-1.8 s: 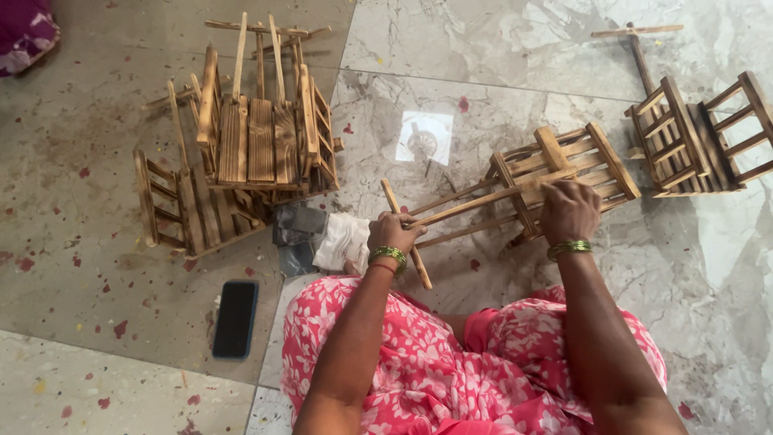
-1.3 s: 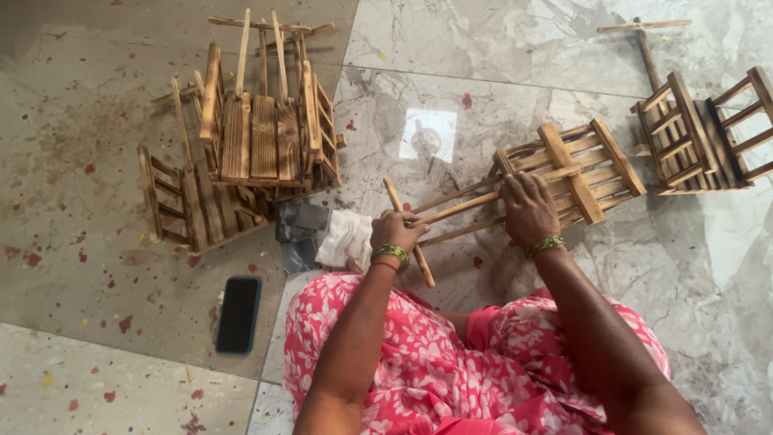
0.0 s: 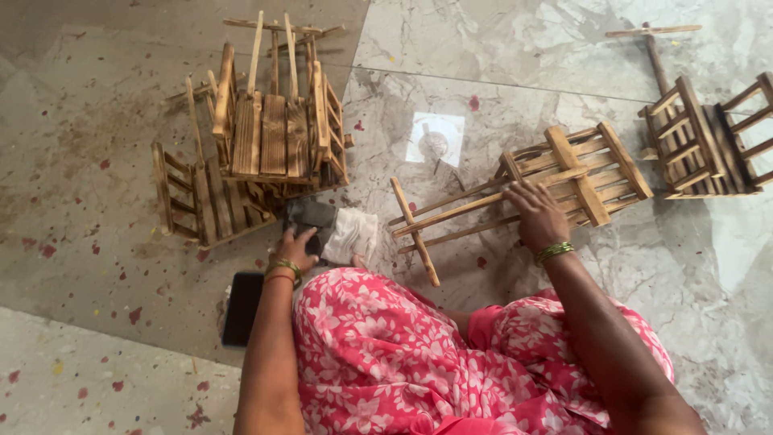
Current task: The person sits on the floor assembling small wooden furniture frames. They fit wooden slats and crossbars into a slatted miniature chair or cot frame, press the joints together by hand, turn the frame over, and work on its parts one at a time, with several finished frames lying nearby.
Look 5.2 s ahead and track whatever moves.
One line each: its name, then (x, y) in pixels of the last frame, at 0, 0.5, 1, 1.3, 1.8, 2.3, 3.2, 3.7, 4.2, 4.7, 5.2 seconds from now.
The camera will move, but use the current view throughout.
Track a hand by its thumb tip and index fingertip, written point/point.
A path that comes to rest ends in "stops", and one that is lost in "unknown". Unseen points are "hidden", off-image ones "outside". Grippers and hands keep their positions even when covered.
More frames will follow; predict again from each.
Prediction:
left hand: (322, 258)/(318, 228) (352, 243)/(357, 234) (419, 233)/(428, 212) (422, 231)/(437, 218) (421, 236)/(436, 218) (422, 236)/(438, 218) stops
right hand: (531, 207)/(507, 188) (525, 196)/(523, 183) (535, 198)/(515, 181) (474, 230)/(453, 211) (479, 230)/(459, 210) (487, 230)/(459, 212) (534, 202)/(527, 182) (539, 201)/(526, 184) (530, 199)/(531, 180) (529, 200)/(532, 182) (530, 226)/(515, 197)

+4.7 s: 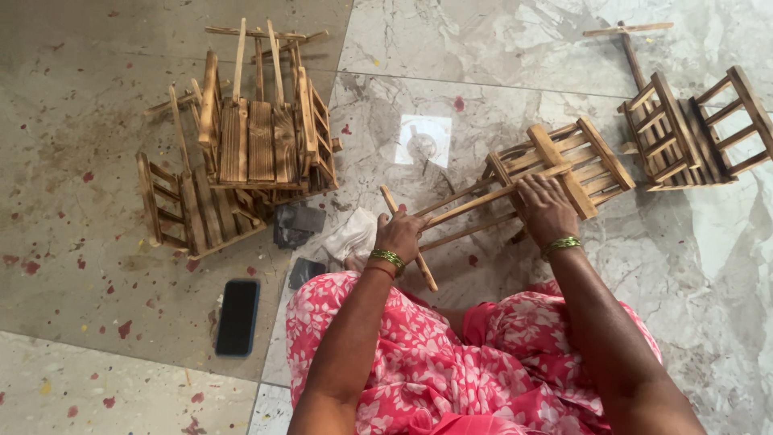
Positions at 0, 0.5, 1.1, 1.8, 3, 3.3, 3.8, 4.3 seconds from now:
miniature slatted wooden cart: (551, 175) (552, 176) (552, 176) (551, 174) (533, 188) (516, 196) stops
left hand: (416, 233)/(430, 216) (419, 233)/(431, 216) (418, 234)/(432, 217) (418, 234)/(432, 216) (415, 225)/(436, 207) (407, 228)/(424, 198) (411, 234)/(439, 211) (420, 230)/(442, 212)
right hand: (517, 197)/(519, 179) (519, 222)/(503, 194) (519, 216)/(504, 188) (525, 198)/(519, 181) (557, 189)/(553, 173) (541, 196)/(532, 181) (512, 214)/(494, 197) (505, 221)/(500, 196)

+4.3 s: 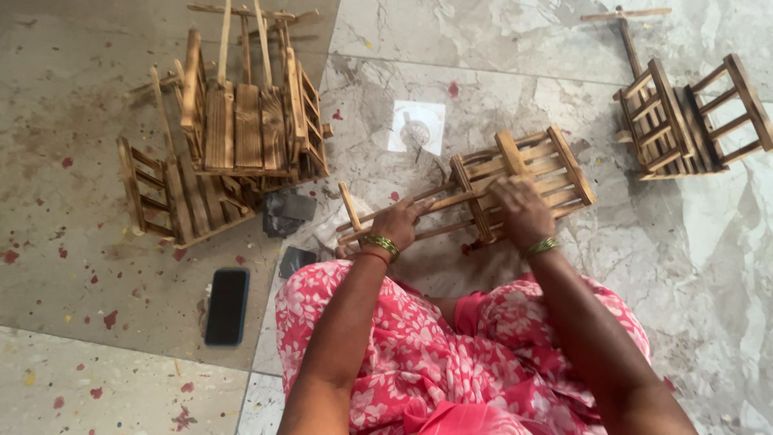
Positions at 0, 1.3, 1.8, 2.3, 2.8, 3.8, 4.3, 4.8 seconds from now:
right hand: (498, 209)/(493, 184) (481, 205)/(469, 190) (476, 202)/(459, 196) (473, 201)/(456, 195) (496, 206)/(479, 188) (502, 200)/(486, 184) (504, 203)/(494, 182) (511, 196)/(500, 177)

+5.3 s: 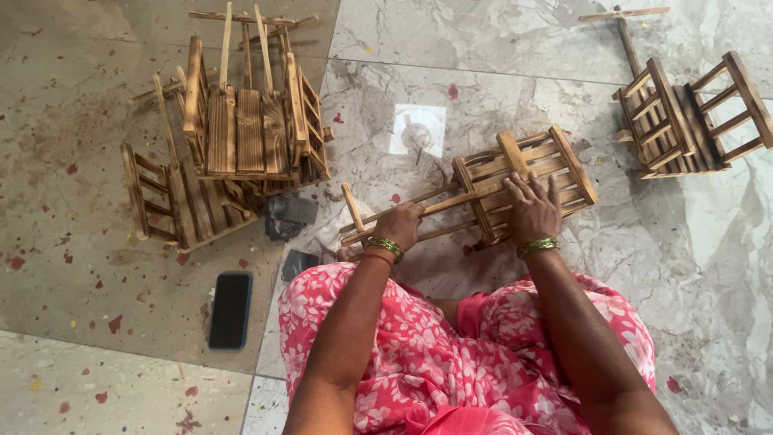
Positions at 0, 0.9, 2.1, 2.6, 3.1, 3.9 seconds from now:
miniature slatted wooden cart: (515, 186) (514, 185) (499, 195) (513, 203) (500, 199) (479, 203)
left hand: (418, 218)/(426, 208) (417, 218)/(426, 206) (419, 216)/(425, 214) (430, 214)/(434, 211) (449, 217)/(433, 180) (457, 242)/(450, 219)
right hand: (510, 202)/(503, 177) (455, 221)/(435, 208) (532, 216)/(530, 206) (540, 223)/(543, 215) (502, 227)/(507, 216) (494, 211)/(492, 200)

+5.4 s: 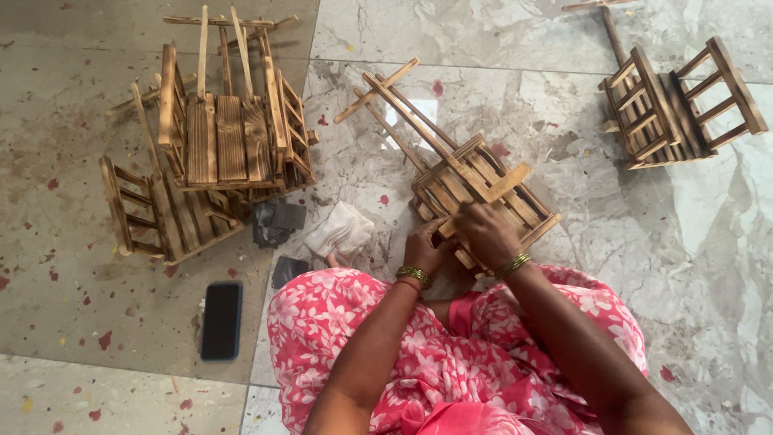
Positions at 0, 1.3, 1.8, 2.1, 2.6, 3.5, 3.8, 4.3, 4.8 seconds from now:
right hand: (459, 226)/(453, 222) (454, 231)/(445, 227) (459, 225)/(452, 222) (452, 230)/(444, 227) (455, 232)/(448, 223) (457, 223)/(456, 220) (452, 233)/(445, 228) (460, 223)/(456, 221) (477, 211)/(473, 207)

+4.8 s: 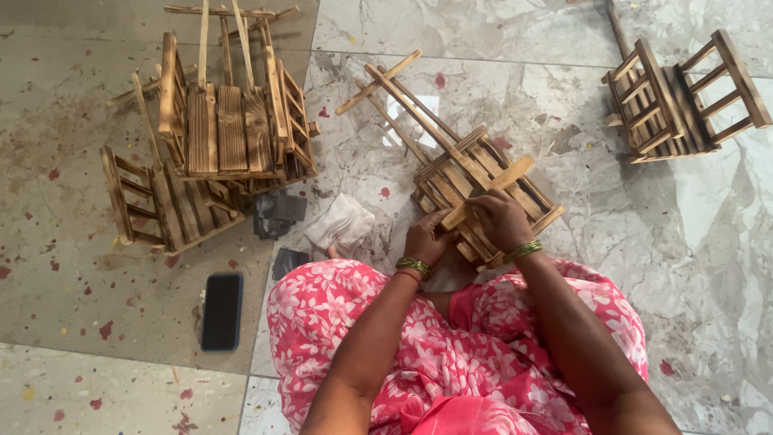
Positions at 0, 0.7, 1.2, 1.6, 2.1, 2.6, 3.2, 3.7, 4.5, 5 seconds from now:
miniature slatted wooden cart: (479, 188) (464, 199) stops
small dark folded sandpaper: hidden hidden (527, 183) (526, 181) (525, 179) (509, 184) (489, 190) (489, 189) (489, 189) hidden
left hand: (458, 231)/(451, 208) (439, 218)/(445, 196) stops
right hand: (478, 204)/(474, 201) (491, 202)/(490, 197) (510, 197)/(508, 196) (511, 191)/(506, 192) (515, 194)/(511, 192) (505, 194)/(499, 194) (487, 198)/(480, 197) (494, 196)/(487, 195) (486, 197)/(480, 196) (492, 192)/(485, 194)

